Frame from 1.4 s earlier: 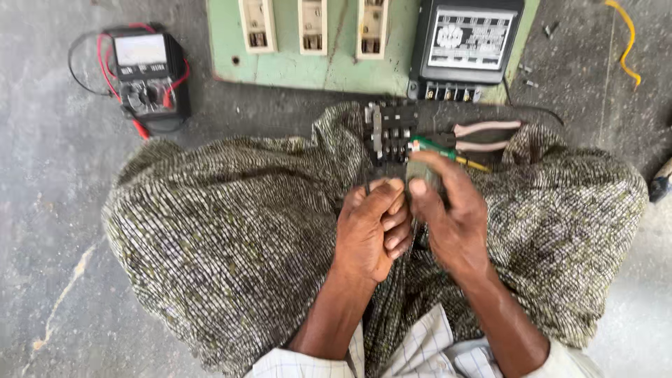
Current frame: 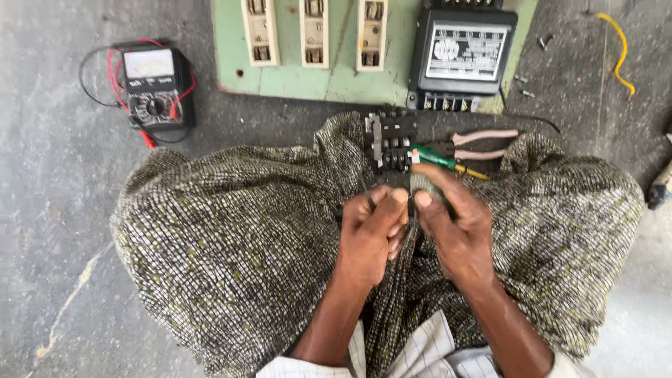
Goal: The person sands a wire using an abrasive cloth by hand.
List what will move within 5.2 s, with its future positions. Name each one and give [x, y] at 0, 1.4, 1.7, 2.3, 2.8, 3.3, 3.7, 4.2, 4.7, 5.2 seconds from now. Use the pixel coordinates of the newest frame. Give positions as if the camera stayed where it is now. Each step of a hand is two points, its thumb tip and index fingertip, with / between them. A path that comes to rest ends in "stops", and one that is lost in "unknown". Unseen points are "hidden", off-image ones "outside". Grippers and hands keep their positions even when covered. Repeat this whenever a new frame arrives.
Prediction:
short black wire: [372, 201] [380, 212] [381, 210] [390, 212] [378, 221] [357, 220] [370, 223] [385, 224] [374, 229] [390, 225]
grey-green abrasive cloth: [423, 188] [412, 188] [413, 191] [417, 193] [429, 204] [431, 182] [431, 193] [420, 195] [432, 188] [417, 175]
left hand: [400, 190]/[398, 220] [392, 198]/[395, 198] [386, 198]/[388, 196] [390, 206]/[393, 199] [400, 199]/[394, 198] [392, 190]/[405, 210] [392, 189]/[391, 193] [393, 199]/[392, 193] [388, 195]/[386, 198] [387, 210]/[393, 198]
right hand: [421, 197]/[420, 167] [415, 196]/[414, 168] [409, 194]/[409, 167] [412, 196]/[410, 171] [432, 199]/[422, 188] [415, 203]/[413, 192] [432, 207]/[434, 168] [413, 199]/[415, 165] [435, 201]/[430, 171] [420, 191]/[415, 165]

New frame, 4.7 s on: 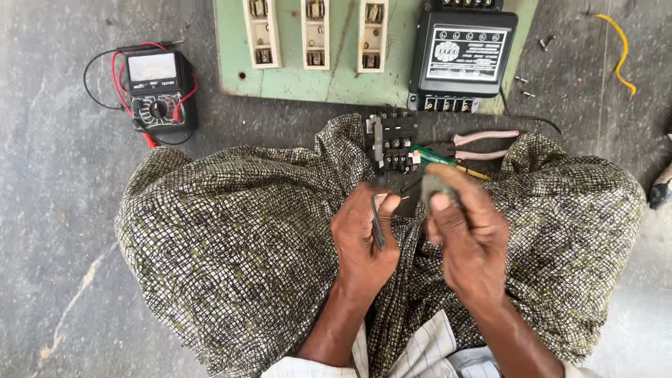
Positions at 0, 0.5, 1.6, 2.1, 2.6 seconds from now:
short black wire: [378, 229] [394, 225] [389, 251] [393, 252] [375, 247]
grey-green abrasive cloth: [436, 189] [421, 175] [414, 177] [425, 183] [432, 183]
left hand: [392, 195]/[390, 198] [391, 210]/[396, 198] [394, 203]/[395, 204] [406, 209]/[401, 201] [397, 192]/[410, 201]
right hand: [439, 202]/[434, 172] [424, 192]/[419, 166] [420, 185]/[413, 159] [420, 209]/[415, 200] [420, 201]/[419, 193]

